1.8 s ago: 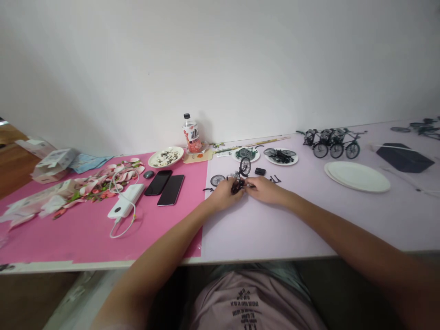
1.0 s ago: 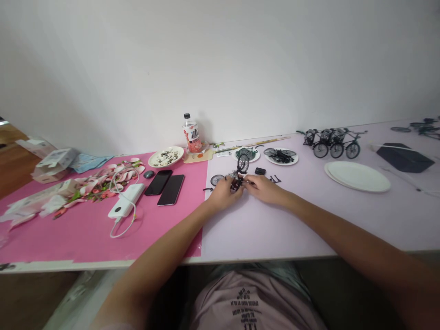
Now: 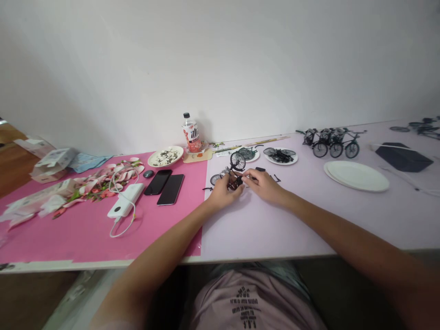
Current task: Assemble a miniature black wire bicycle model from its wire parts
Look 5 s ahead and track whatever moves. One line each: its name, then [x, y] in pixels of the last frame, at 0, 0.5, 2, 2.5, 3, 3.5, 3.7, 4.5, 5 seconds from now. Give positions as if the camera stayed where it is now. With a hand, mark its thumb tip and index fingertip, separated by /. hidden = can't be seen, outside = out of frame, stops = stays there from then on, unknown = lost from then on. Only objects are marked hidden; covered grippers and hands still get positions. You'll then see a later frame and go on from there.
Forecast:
miniature black bicycle frame with one wheel: [236, 171] [237, 170] [234, 167] [242, 157] [237, 162] [235, 166] [236, 166] [230, 164] [202, 151]
small thin screwdriver: [250, 178] [249, 178] hidden hidden hidden hidden hidden hidden [267, 161]
left hand: [242, 186]/[239, 182] [243, 186]/[237, 185] [243, 182]/[238, 175] [234, 176]/[226, 169] [242, 178]/[240, 170] [245, 177]/[241, 175] [245, 176]/[241, 175] [240, 172]/[234, 170] [211, 155]/[207, 156]
right hand: [243, 179]/[242, 180] [242, 180]/[242, 180] [240, 177]/[242, 177] [249, 165]/[251, 168] [244, 175]/[250, 178] [243, 182]/[248, 184] [243, 182]/[248, 184] [246, 177]/[248, 176] [261, 162]/[261, 164]

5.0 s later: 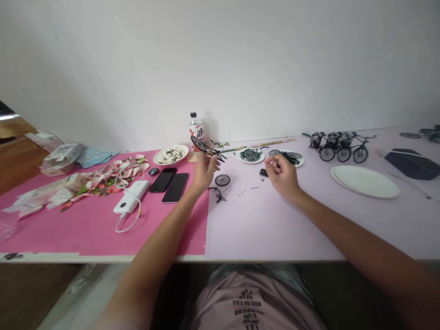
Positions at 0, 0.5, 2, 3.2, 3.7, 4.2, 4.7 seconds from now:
miniature black bicycle frame with one wheel: [208, 150] [222, 157] [247, 170] [227, 159] [230, 161] [235, 163] [235, 163]
small thin screwdriver: [274, 162] [285, 156] [261, 164] hidden hidden hidden hidden
left hand: [217, 155]/[213, 156] [225, 168]/[221, 168] [247, 176]/[248, 178] [231, 166]/[228, 165] [233, 167]/[231, 166] [239, 169]/[237, 169] [239, 170]/[236, 170]
right hand: [267, 163]/[268, 165] [284, 154]/[283, 158] [257, 169]/[259, 172] [251, 180]/[247, 175] [251, 181]/[247, 179] [255, 181]/[258, 182] [260, 180]/[258, 182]

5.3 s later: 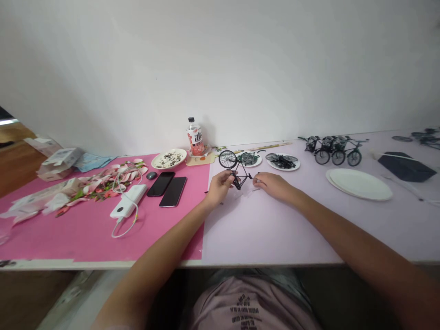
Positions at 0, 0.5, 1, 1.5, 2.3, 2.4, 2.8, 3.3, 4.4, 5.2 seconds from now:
small thin screwdriver: hidden [254, 173] [255, 176] [255, 178] [254, 178] [254, 178] [254, 179] [254, 182] stops
left hand: [237, 175]/[236, 174] [241, 178]/[238, 174] [246, 182]/[243, 179] [243, 182]/[244, 179] [243, 183]/[245, 179] [243, 182]/[244, 179] stops
right hand: [256, 183]/[255, 187] [251, 175]/[251, 177] [246, 180]/[247, 183] [244, 182]/[245, 183] [244, 182]/[245, 184] [244, 182]/[244, 183] [244, 183]/[244, 183] [245, 184]/[245, 184] [247, 183]/[247, 184] [248, 183]/[247, 184]

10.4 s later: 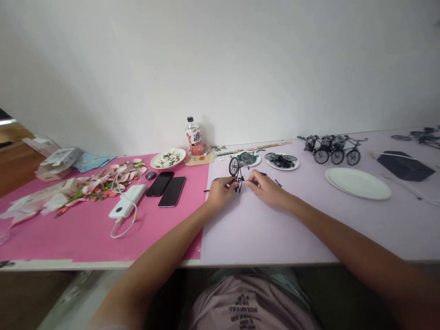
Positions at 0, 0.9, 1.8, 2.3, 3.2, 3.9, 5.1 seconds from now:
right hand: [246, 182]/[251, 186] [246, 183]/[249, 187] [245, 186]/[246, 191] [244, 187]/[246, 191] [244, 188]/[247, 192] stops

